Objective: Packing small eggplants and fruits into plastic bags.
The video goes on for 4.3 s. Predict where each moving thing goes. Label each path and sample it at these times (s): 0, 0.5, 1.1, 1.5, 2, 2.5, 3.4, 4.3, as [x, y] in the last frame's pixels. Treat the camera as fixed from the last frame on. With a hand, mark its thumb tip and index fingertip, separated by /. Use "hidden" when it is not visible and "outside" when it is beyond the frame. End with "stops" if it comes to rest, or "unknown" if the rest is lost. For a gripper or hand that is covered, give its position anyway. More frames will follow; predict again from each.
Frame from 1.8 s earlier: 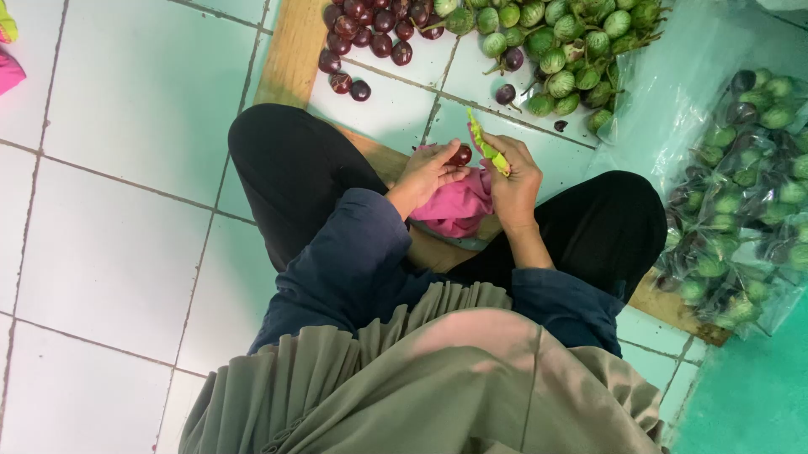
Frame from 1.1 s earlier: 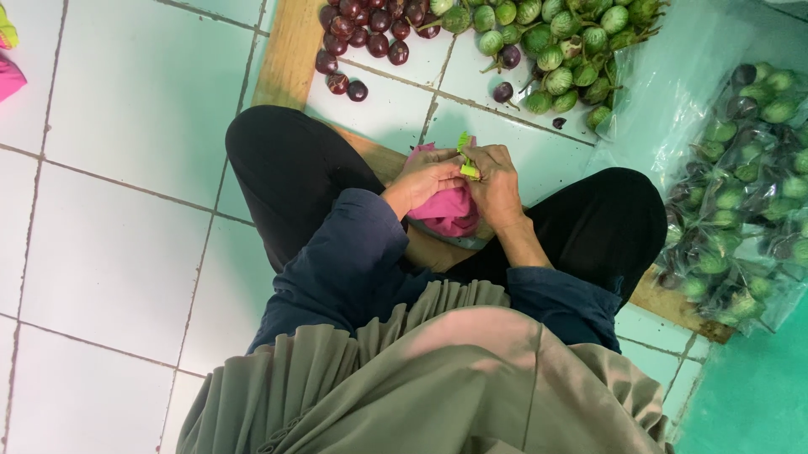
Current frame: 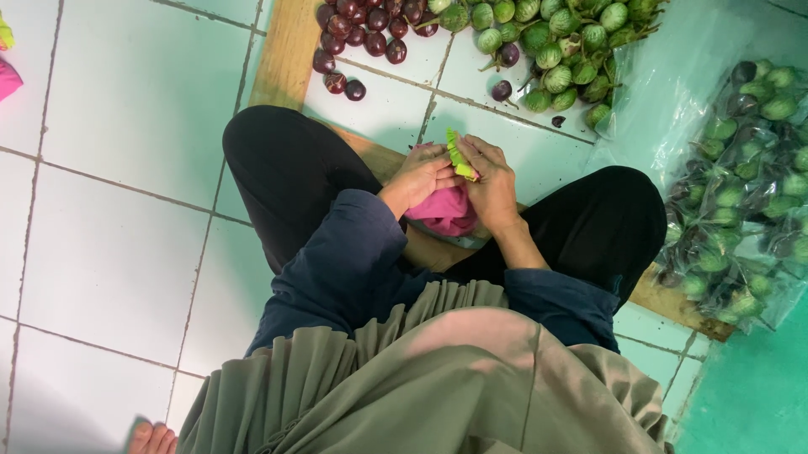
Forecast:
pink cloth with lime trim: [444, 206] [448, 203] [449, 203] [454, 200] [446, 205] [450, 205] [462, 205] [462, 205]
dark purple round fruit: hidden hidden hidden [457, 155] [460, 155] [463, 154] [502, 133] [713, 142]
left hand: [458, 152]/[463, 148] [463, 155]/[467, 144] [468, 150]/[469, 145] [461, 143]/[459, 147] [458, 150]/[462, 144] [465, 151]/[469, 150] [497, 139]/[498, 115] [635, 129]/[665, 110]
right hand: [459, 166]/[459, 141] [476, 153]/[469, 144] [456, 162]/[471, 138] [480, 147]/[482, 138] [462, 160]/[461, 138] [462, 159]/[478, 127] [502, 140]/[507, 118] [730, 148]/[705, 140]

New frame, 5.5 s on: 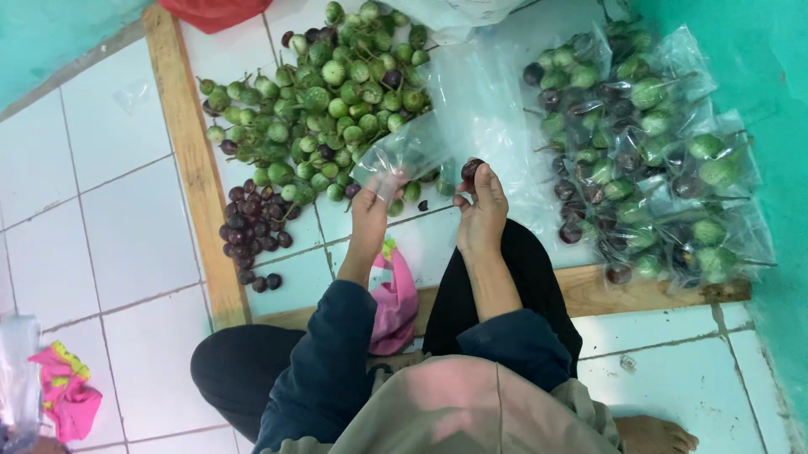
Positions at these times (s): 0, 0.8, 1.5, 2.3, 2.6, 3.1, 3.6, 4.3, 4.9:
dark purple round fruit: [473, 170] [375, 272] [385, 305] [383, 272] [373, 273] [354, 282] [333, 291] [328, 298] [320, 295]
small clear plastic bag: [404, 154] [320, 295] [324, 328] [328, 320] [331, 322] [319, 331] [293, 341] [285, 288] [236, 286]
left hand: [392, 177]/[400, 171] [262, 291]/[274, 271] [323, 321]/[327, 311] [339, 321]/[334, 311] [341, 315]/[338, 306] [329, 309]/[328, 300] [297, 313]/[305, 297] [273, 265]/[288, 247] [297, 273]/[293, 270]
right hand: [486, 166]/[472, 167] [356, 286]/[348, 279] [360, 328]/[350, 318] [354, 302]/[348, 277] [341, 307]/[333, 280] [333, 315]/[305, 294] [320, 312]/[271, 307] [381, 253]/[368, 237] [406, 271]/[407, 242]

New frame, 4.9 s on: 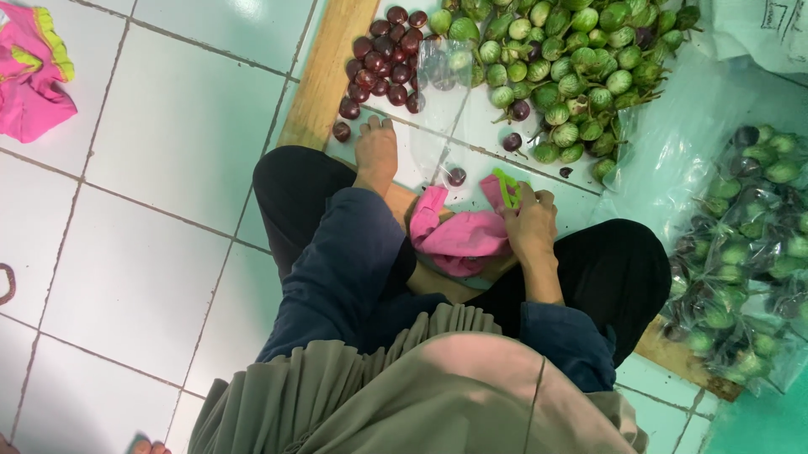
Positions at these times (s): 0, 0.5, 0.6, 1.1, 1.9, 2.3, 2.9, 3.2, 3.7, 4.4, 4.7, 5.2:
pink cloth with lime trim: [462, 232] [472, 234] [469, 235] [453, 244] [447, 246] [451, 244] [452, 243] [457, 242] [453, 242] [449, 244] [453, 245] [460, 245]
dark purple round fruit: [404, 140] [425, 147] [450, 172] hidden hidden [464, 194] [469, 196] [471, 196] hidden hidden hidden [475, 189]
left hand: [385, 136]/[384, 130] [431, 146]/[429, 136] [454, 169]/[455, 162] [467, 200]/[474, 198] [465, 198]/[474, 191] [468, 188]/[469, 181] [473, 201]/[475, 191] [469, 191]/[472, 189] [467, 197]/[472, 185] [468, 193]/[473, 184] [472, 198]/[478, 193] [468, 186]/[469, 196]
right hand: [502, 209]/[521, 184] [527, 193]/[556, 161] [514, 197]/[542, 165] [468, 208]/[471, 190] [474, 203]/[469, 182] [481, 202]/[480, 182] [473, 201]/[475, 184] [494, 192]/[496, 178] [477, 202]/[477, 180] [465, 209]/[472, 177] [472, 202]/[471, 189] [478, 199]/[498, 171]

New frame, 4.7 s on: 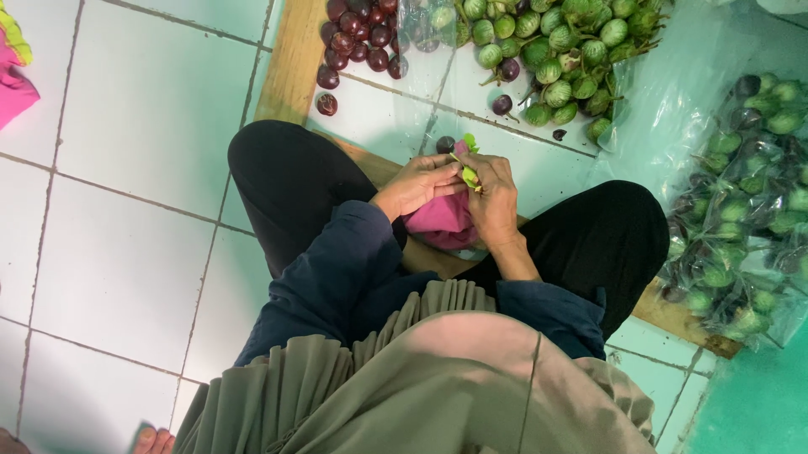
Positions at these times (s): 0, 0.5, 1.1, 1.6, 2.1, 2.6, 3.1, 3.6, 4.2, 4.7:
dark purple round fruit: hidden [465, 157] [463, 158] [461, 159] [462, 160] [464, 161] [463, 162] [462, 163] [461, 169] [487, 148]
left hand: [462, 167]/[469, 162] [457, 155]/[459, 165] [456, 160]/[462, 154] [459, 159]/[465, 146] [458, 164]/[463, 163] [460, 160]/[464, 159] [464, 167]/[470, 167] [456, 159]/[459, 161] [461, 162]/[463, 160] [440, 41]/[438, 29]
right hand: [462, 170]/[460, 157] [467, 166]/[487, 135] [450, 177]/[470, 161] [498, 155]/[503, 132] [456, 171]/[461, 157] [493, 152]/[489, 141] [455, 168]/[461, 151] [460, 167]/[473, 135] [455, 178]/[469, 148] [474, 152]/[486, 143]

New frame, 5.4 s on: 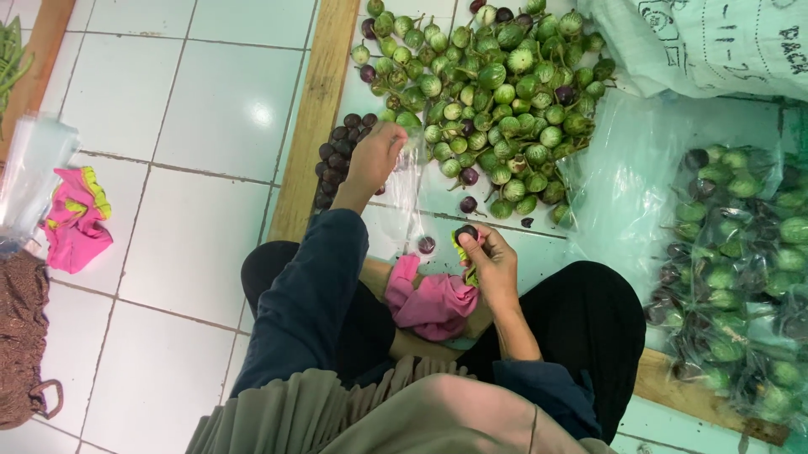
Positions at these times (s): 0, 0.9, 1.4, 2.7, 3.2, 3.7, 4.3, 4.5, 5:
pink cloth with lime trim: [432, 300] [435, 308] [430, 307] [451, 310] [452, 310] [443, 294] [434, 293] [430, 296] [423, 295]
dark purple round fruit: [427, 245] [420, 272] hidden [412, 216] stops
dark purple round fruit: [467, 235] [473, 228] hidden [395, 210] stops
small clear plastic bag: [407, 195] [435, 249] [399, 266] [420, 158] stops
small green eggplant: [501, 208] [501, 208] [501, 208] hidden [496, 208] [467, 211] hidden hidden hidden
left hand: [405, 140]/[403, 135] [441, 245]/[440, 244] [400, 250]/[402, 251] [499, 207]/[501, 201] [496, 217]/[498, 203] [465, 210]/[470, 197] [446, 240]/[449, 228] [445, 248]/[449, 232] [437, 264]/[429, 225]
right hand: [463, 235]/[467, 228] [463, 236]/[476, 213] [475, 234]/[474, 225] [464, 283]/[466, 264] [463, 278]/[461, 266] [478, 262]/[470, 244] [452, 246]/[443, 230] [453, 248]/[450, 236] [437, 250]/[430, 238]

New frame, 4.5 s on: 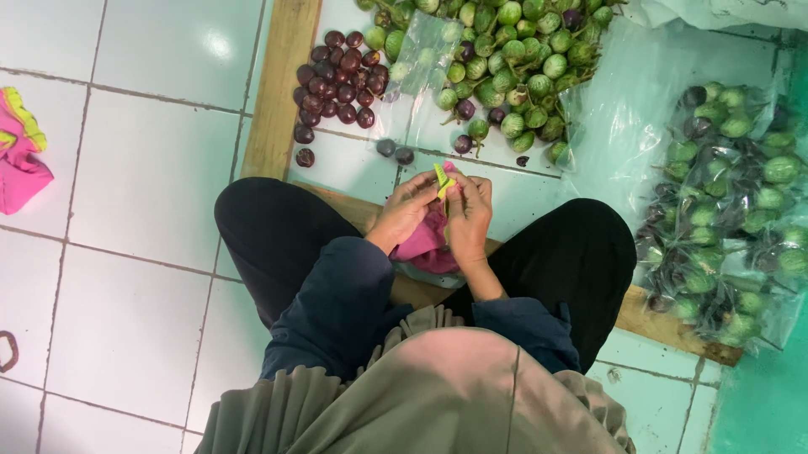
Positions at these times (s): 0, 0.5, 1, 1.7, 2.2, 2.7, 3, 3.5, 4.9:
small green eggplant: hidden hidden [433, 186] [418, 184] [423, 189] [423, 187] [417, 189] hidden [440, 199]
left hand: [443, 187]/[446, 171] [433, 204]/[425, 163] [433, 200]/[426, 162] [432, 191]/[423, 168] [438, 202]/[423, 170] [420, 182]/[428, 178] [411, 179]/[418, 175] [429, 195]/[431, 183] [433, 193]/[437, 192]
right hand: [453, 186]/[450, 174] [435, 189]/[428, 176] [471, 175]/[471, 165] [484, 168]/[469, 171] [439, 185]/[438, 186] [443, 180]/[449, 147] [437, 198]/[432, 180] [437, 199]/[425, 176] [456, 178]/[458, 178]

